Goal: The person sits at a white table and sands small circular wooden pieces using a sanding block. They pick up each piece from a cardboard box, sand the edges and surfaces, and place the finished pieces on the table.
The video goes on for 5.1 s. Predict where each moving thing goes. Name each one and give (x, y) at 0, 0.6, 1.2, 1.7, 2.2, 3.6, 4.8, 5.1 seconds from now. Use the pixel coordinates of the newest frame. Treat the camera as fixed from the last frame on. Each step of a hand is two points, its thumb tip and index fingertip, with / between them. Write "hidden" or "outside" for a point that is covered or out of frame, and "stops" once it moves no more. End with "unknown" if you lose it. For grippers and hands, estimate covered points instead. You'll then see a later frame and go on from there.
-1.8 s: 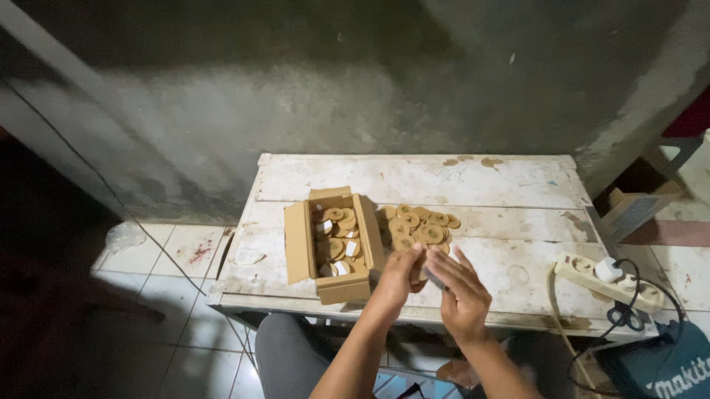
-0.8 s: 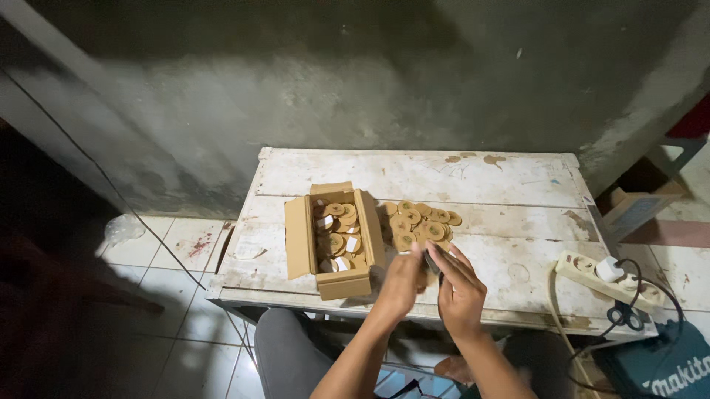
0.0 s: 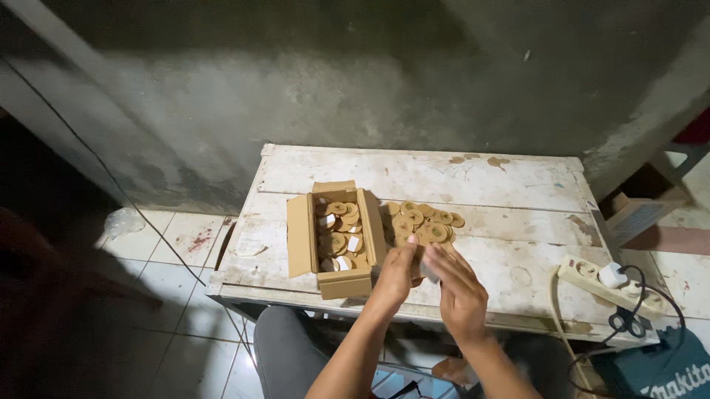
gray folded sandpaper: (430, 270) (421, 277) (416, 276) (431, 298) hidden (427, 264) (439, 268) (445, 246)
small round wooden disc: (417, 264) (408, 265) (411, 280) (413, 289) (419, 278) hidden hidden hidden
small round wooden disc: hidden hidden hidden hidden hidden hidden (388, 223) (411, 246)
left hand: (413, 235)/(415, 270) (407, 241)/(414, 267) (403, 250)/(416, 277) (419, 291)/(418, 295) (421, 327)/(416, 334) (350, 249)/(340, 239) (394, 229)/(389, 223) (413, 245)/(413, 239)
right hand: (440, 271)/(427, 258) (434, 275)/(413, 264) (426, 281)/(410, 269) (430, 289)/(426, 298) (421, 278)/(423, 284) (431, 264)/(435, 250) (435, 265)/(443, 253) (443, 249)/(450, 240)

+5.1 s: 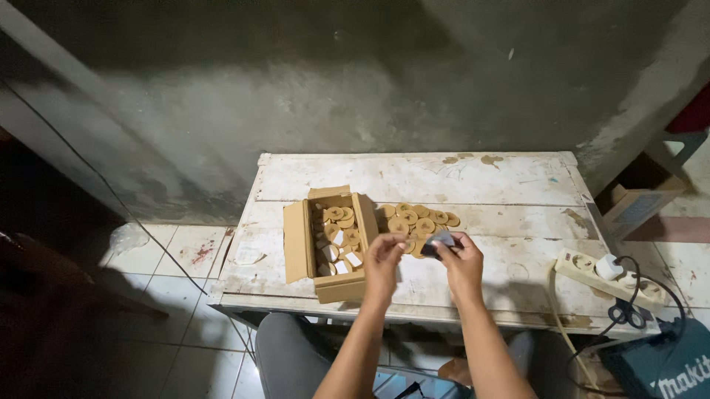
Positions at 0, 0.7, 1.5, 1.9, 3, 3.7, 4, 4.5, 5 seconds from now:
gray folded sandpaper: (438, 243) (435, 258) (448, 251) (443, 255) (444, 273) (438, 269) (437, 266) (440, 261) (435, 268)
small round wooden disc: (404, 244) (423, 240) (421, 257) (417, 258) (421, 259) (418, 257) stops
left hand: (405, 242)/(405, 237) (419, 248)/(420, 223) (413, 245)/(415, 251) (407, 246)/(410, 254) (409, 244)/(414, 253) (405, 245)/(412, 255) (403, 243)/(410, 253) stops
right hand: (436, 246)/(443, 236) (434, 249)/(431, 248) (456, 263)/(447, 248) (435, 263)/(465, 239) (437, 269)/(438, 253) (427, 267)/(426, 249) (425, 264)/(426, 245) (432, 257)/(435, 241) (425, 266)/(426, 250)

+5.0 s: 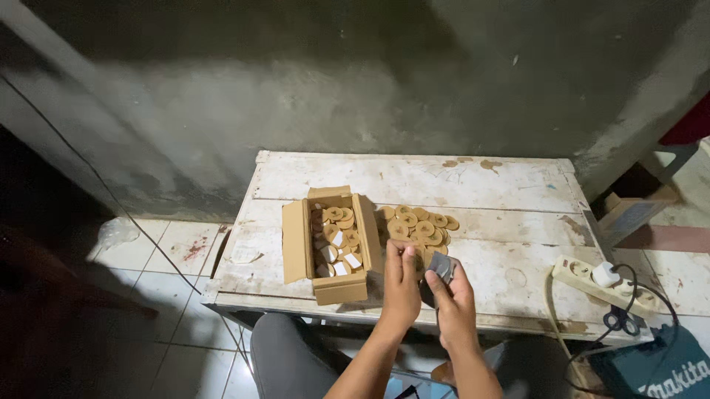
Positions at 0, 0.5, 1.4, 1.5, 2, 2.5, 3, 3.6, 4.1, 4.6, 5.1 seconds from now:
left hand: (406, 249)/(414, 253) (412, 253)/(418, 258) (410, 250)/(417, 249) (408, 248)/(416, 249) (414, 252)/(422, 252) (407, 246)/(411, 248) (407, 244)/(412, 252) (410, 246)/(419, 263) (416, 251)/(425, 263) (419, 256)/(414, 266) (414, 252)/(411, 263)

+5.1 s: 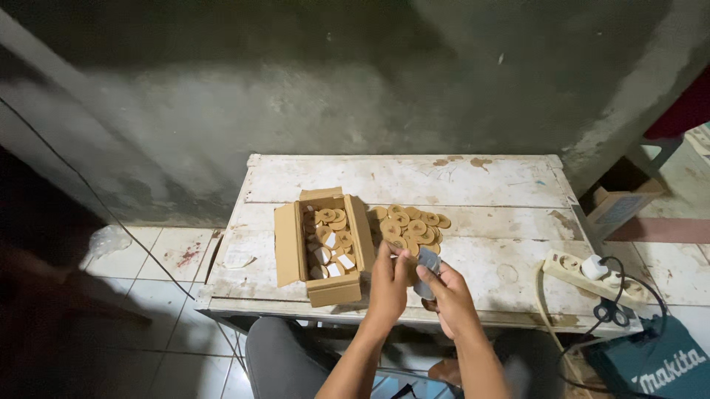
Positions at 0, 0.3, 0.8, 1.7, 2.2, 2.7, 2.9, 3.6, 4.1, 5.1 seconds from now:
left hand: (404, 252)/(401, 263) (410, 256)/(406, 266) (408, 251)/(403, 265) (411, 255)/(413, 272) (402, 253)/(410, 267) (409, 252)/(408, 268) (412, 257)/(410, 276) stops
right hand: (420, 267)/(414, 256) (422, 265)/(418, 254) (423, 269)/(419, 264) (428, 269)/(428, 256) (429, 254)/(430, 241) (427, 269)/(426, 252) (431, 268)/(428, 254) (428, 268)/(429, 250) (431, 265)/(429, 251) (421, 275)/(422, 260)

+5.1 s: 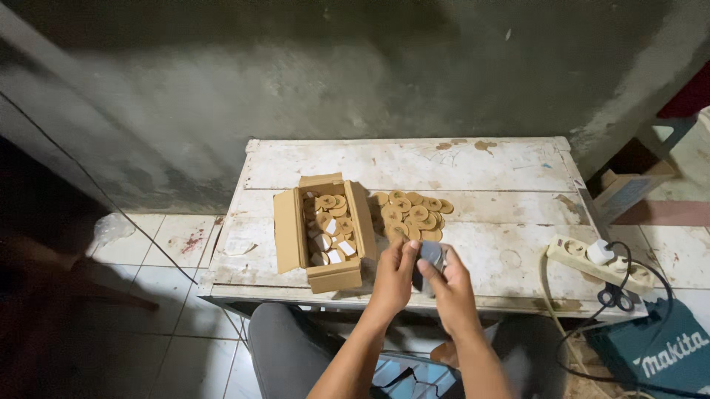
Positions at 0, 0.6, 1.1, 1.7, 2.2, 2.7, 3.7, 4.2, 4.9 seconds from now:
gray folded sandpaper: (429, 264) (441, 260) (438, 264) (444, 262) (430, 272) stops
left hand: (414, 240)/(406, 261) (417, 241)/(412, 260) (419, 242)/(411, 260) (426, 250)/(424, 271) (411, 243)/(405, 267) (413, 246)/(407, 266) (414, 249)/(431, 256) (413, 247)/(433, 259) (415, 252)/(407, 275)
right hand: (420, 261)/(422, 246) (432, 256)/(428, 239) (430, 259)/(427, 246) (438, 255)/(438, 240) (418, 271)/(418, 243) (424, 270)/(424, 243) (424, 269)/(421, 248) stops

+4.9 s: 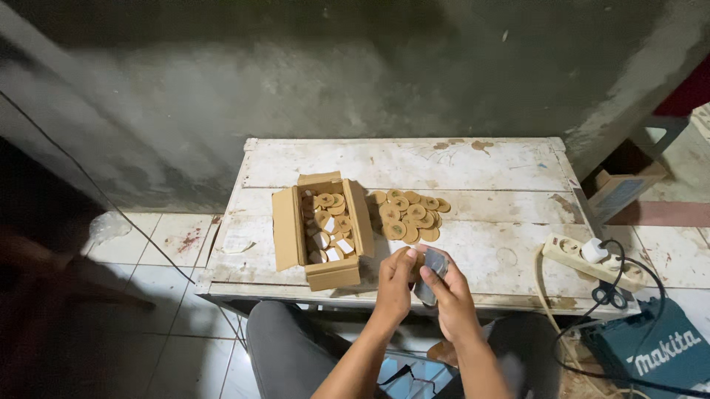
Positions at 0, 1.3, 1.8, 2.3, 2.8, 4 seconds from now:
left hand: (413, 250)/(404, 273) (409, 244)/(409, 266) (413, 244)/(430, 252) (409, 240)/(431, 249) (415, 242)/(406, 266) (417, 238)/(437, 249)

